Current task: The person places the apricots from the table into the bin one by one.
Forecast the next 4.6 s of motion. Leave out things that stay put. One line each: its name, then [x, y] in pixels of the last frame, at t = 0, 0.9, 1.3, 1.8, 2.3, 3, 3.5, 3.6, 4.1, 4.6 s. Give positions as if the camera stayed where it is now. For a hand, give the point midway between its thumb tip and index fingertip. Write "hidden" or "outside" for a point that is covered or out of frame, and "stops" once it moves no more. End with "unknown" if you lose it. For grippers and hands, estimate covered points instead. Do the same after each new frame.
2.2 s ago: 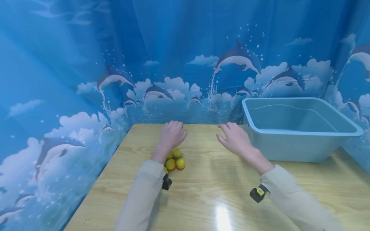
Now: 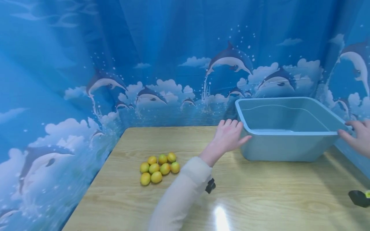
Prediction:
light blue plastic bin: [289, 130] [286, 129] [281, 129] [273, 129] [259, 130] [245, 132] [236, 134] [235, 135] [230, 138] [227, 141]
left hand: [245, 133] [246, 134] [242, 134] [233, 135] [219, 136] [203, 136] [194, 140] [192, 141] [186, 145] [182, 149]

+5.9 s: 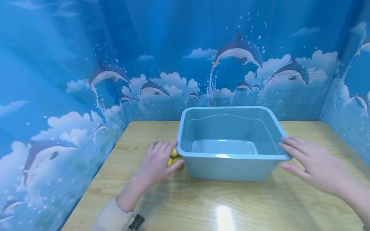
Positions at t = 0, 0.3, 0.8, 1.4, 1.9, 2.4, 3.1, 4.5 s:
yellow apricot: [148, 173] [148, 173] [148, 173] [148, 173] [148, 173] [147, 172] [154, 152] [179, 121]
left hand: [180, 152] [173, 152] [153, 158] [148, 172] [149, 175] [148, 172] [154, 154] [179, 121]
right hand: [279, 157] [271, 160] [270, 163] [269, 165] [270, 165] [269, 166] [273, 162] [274, 164]

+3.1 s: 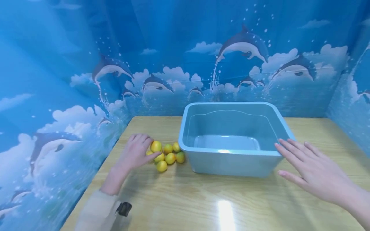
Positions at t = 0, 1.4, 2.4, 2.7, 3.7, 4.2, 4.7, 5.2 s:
yellow apricot: [156, 147] [182, 116] [201, 112] [202, 107] [208, 111] [220, 149] hidden hidden
left hand: [156, 149] [181, 117] [200, 115] [202, 109] [208, 100] [199, 103] [180, 110] [169, 121]

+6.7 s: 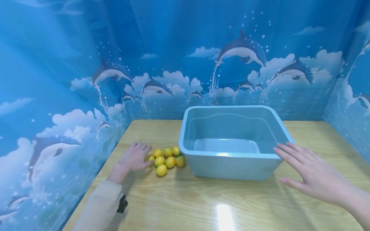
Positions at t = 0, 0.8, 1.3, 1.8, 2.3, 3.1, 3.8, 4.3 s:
greenish-yellow apricot: [150, 160] [150, 161] [149, 154] [151, 142] [156, 133] [165, 118] [179, 108] [189, 107]
left hand: [152, 154] [151, 160] [150, 154] [151, 144] [155, 135] [165, 120] [179, 111] [189, 109]

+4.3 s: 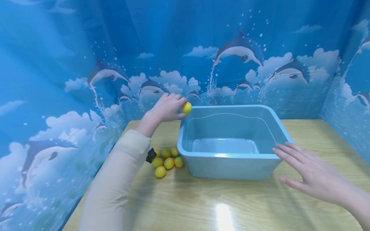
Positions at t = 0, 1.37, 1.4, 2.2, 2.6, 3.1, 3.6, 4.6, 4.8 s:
greenish-yellow apricot: [187, 108] [245, 144] stops
orange-yellow apricot: [157, 153] [157, 153] [157, 153] [157, 153] [157, 153] [157, 155] [155, 152] [154, 131] [157, 127]
left hand: [187, 110] [161, 126] [161, 127] [155, 145] [152, 152] [154, 155] [154, 153] [152, 133] [156, 128]

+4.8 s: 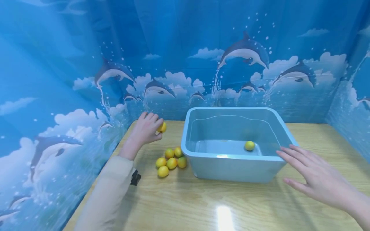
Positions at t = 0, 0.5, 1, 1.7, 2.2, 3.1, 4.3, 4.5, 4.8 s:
orange-yellow apricot: [162, 126] [170, 117] [179, 110] [189, 105] [201, 139] hidden hidden hidden hidden
left hand: [160, 128] [168, 118] [177, 111] [187, 106] [190, 108] [176, 117] [162, 150] [160, 155] [158, 158]

